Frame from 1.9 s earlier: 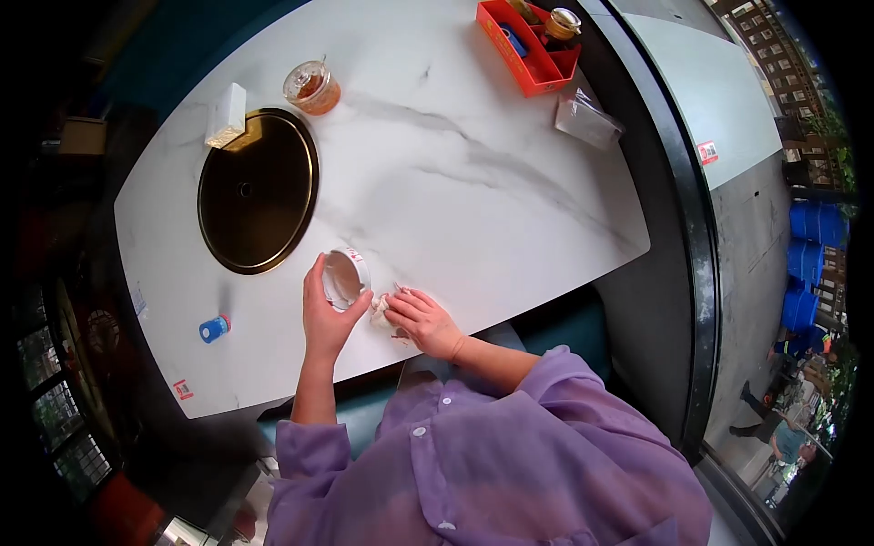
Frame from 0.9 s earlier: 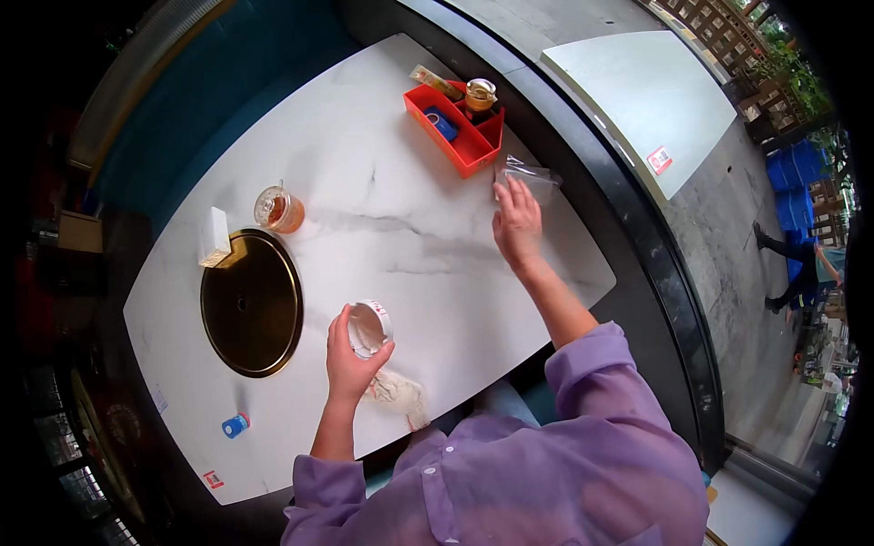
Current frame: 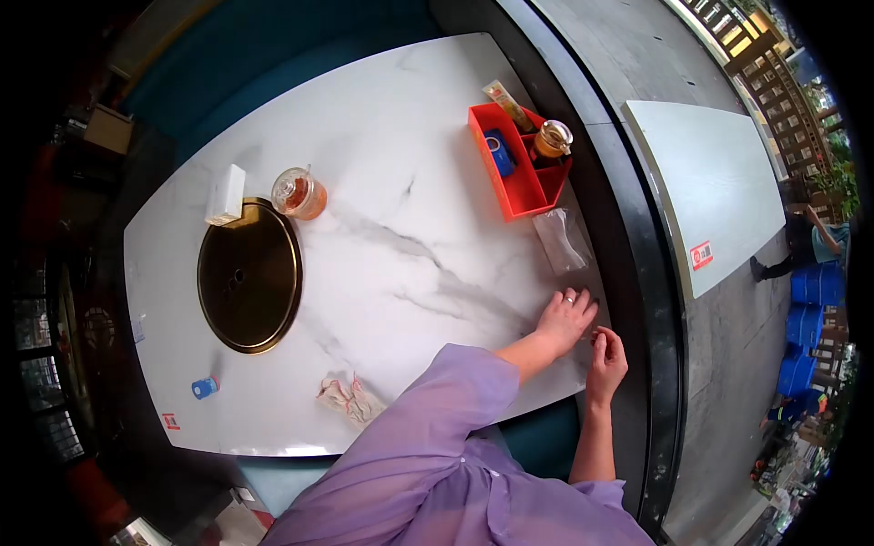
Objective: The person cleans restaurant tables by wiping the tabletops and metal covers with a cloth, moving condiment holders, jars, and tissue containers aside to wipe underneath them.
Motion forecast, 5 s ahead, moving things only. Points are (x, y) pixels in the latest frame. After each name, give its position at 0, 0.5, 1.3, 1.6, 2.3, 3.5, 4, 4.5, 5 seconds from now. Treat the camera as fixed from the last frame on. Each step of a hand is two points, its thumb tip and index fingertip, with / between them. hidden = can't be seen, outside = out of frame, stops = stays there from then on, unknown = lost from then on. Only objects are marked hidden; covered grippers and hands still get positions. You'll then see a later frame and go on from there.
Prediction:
off-white cloth with red trim: (350, 399) (350, 399) (350, 399) (350, 399) (325, 264) (330, 323) stops
round white ashtray: (523, 318) (580, 298) stops
lidded glass chili jar: (299, 194) (299, 194) (417, 96) (301, 128) (210, 327) (202, 329) (222, 330) (253, 273) (309, 246)
white rectangular tissue pack: (225, 194) (225, 194) (225, 194) (225, 194) (225, 194) (225, 194) (280, 125) (352, 87) (442, 63)
left hand: (572, 335)/(593, 299) (339, 222)/(292, 216) (432, 118)/(396, 96) (324, 150)/(293, 127) (234, 345)/(198, 326) (228, 344)/(192, 330) (244, 349)/(206, 328) (278, 297)/(241, 268) (333, 275)/(290, 232)
right hand: (602, 333)/(599, 326) (504, 307)/(500, 300) (445, 293)/(445, 288) (378, 257)/(371, 252) (343, 263)/(336, 242) (235, 240)/(223, 219) (284, 152)/(270, 150) (348, 117)/(343, 86) (445, 81)/(454, 44)

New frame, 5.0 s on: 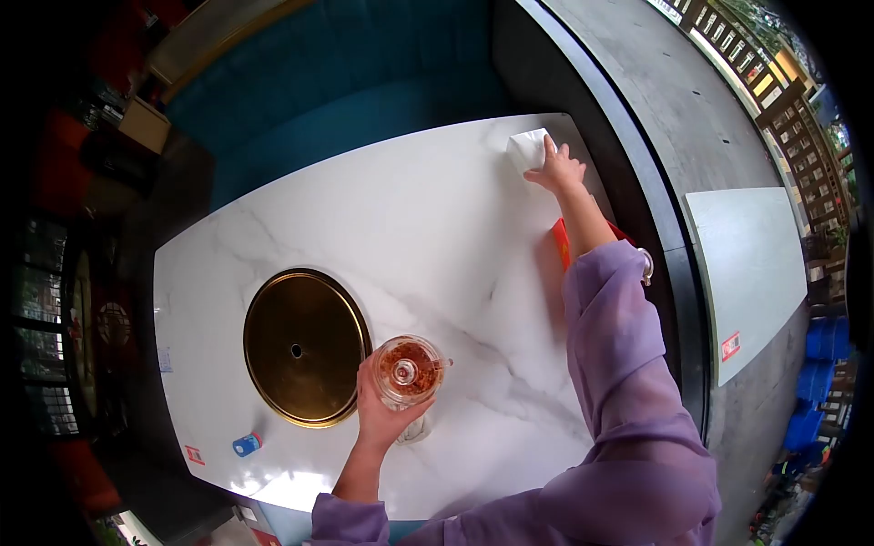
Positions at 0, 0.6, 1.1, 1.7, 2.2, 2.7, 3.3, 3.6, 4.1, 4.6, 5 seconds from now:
off-white cloth with red trim: (414, 429) (414, 429) (414, 429) (414, 429) (387, 499) (482, 498) (405, 441) (355, 530) (468, 482) (459, 482) (452, 482)
lidded glass chili jar: (407, 371) (543, 350) (602, 376) (596, 375) (596, 375) (596, 375) (596, 375) (596, 375) (596, 375) (611, 372) (644, 356)
white rectangular tissue pack: (529, 150) (576, 163) stops
clear plastic bag of napkins: (624, 355) (624, 355) (624, 355) (624, 355) (624, 355) (624, 355) (624, 355) (624, 355) (624, 355) (698, 360) (596, 404)
left hand: (426, 397)/(383, 351) (543, 379)/(524, 326) (592, 400)/(585, 350) (330, 495)/(325, 487) (328, 523)/(326, 516) (334, 530)/(333, 523) (348, 537)/(347, 531) (333, 531)/(334, 524) (421, 487)/(423, 478) (602, 393)/(586, 352) (579, 385)/(574, 362)
right hand: (534, 177)/(545, 134) (644, 244)/(651, 232) (626, 423)/(627, 416) (431, 496)/(421, 488) (408, 512)/(389, 502) (469, 517)/(466, 506) (404, 464)/(397, 451) (365, 533)/(355, 529) (611, 425)/(620, 415) (702, 404)/(707, 401) (625, 446)/(634, 444)

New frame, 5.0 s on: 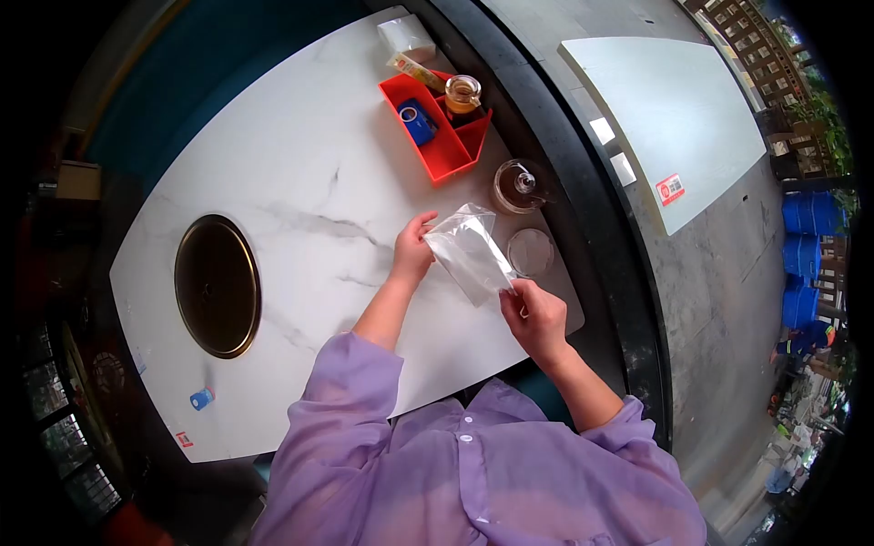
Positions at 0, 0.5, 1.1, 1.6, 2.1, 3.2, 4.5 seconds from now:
off-white cloth with red trim: (332, 367) (321, 368) (221, 425) (197, 432) (216, 420) (179, 456) (194, 466)
clear plastic bag of napkins: (470, 253) (443, 220) stops
blue toothpick holder: (202, 399) (202, 399) (200, 397) (221, 342) (462, 140) (417, 163) (417, 163)
left hand: (441, 234)/(434, 214) (274, 440)/(274, 432) (208, 397)/(197, 395) (224, 383)/(201, 360) (245, 415)/(229, 406) (195, 455)/(183, 447) (186, 476)/(186, 471)
right hand: (506, 290)/(514, 284) (357, 378)/(332, 361) (250, 437)/(232, 425) (224, 350)/(221, 325) (444, 143)/(478, 127) (201, 420)/(199, 417) (211, 474)/(207, 469)

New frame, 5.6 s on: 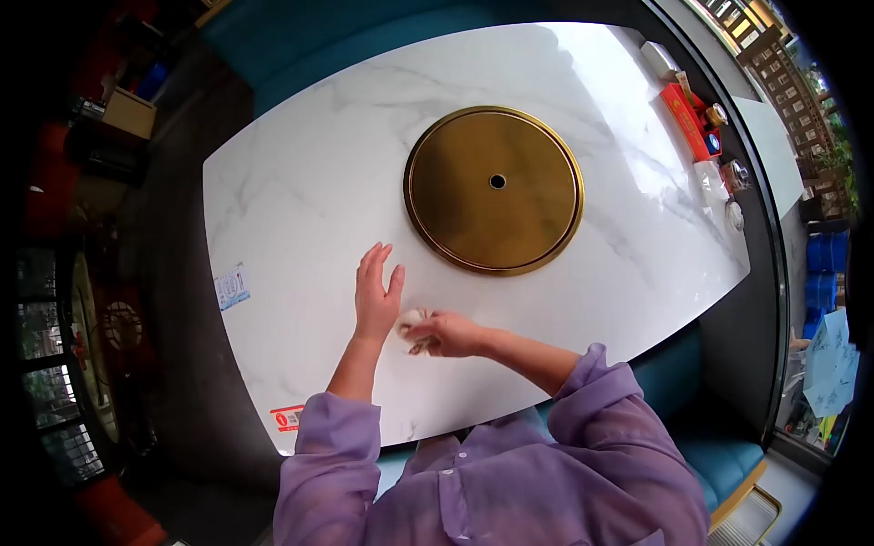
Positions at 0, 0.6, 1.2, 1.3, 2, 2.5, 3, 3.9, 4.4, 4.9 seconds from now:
off-white cloth with red trim: (415, 328) (469, 227) (497, 108) (419, 120) (372, 329) (446, 297) (303, 320) (251, 427) (312, 476) (336, 495)
left hand: (403, 272)/(392, 249) (423, 267)/(415, 242) (461, 270)/(459, 237) (458, 268)/(457, 237) (333, 406)/(326, 392) (263, 437)/(259, 425) (271, 452)/(268, 439) (222, 443)/(225, 436) (229, 447)/(234, 442) (275, 461)/(282, 458)
right hand: (436, 345)/(415, 332) (494, 277)/(480, 257) (499, 137)/(500, 118) (438, 160)/(428, 143) (412, 352)/(392, 339) (464, 305)/(471, 283) (348, 315)/(339, 292) (267, 418)/(263, 411) (335, 452)/(337, 447) (342, 483)/(350, 477)

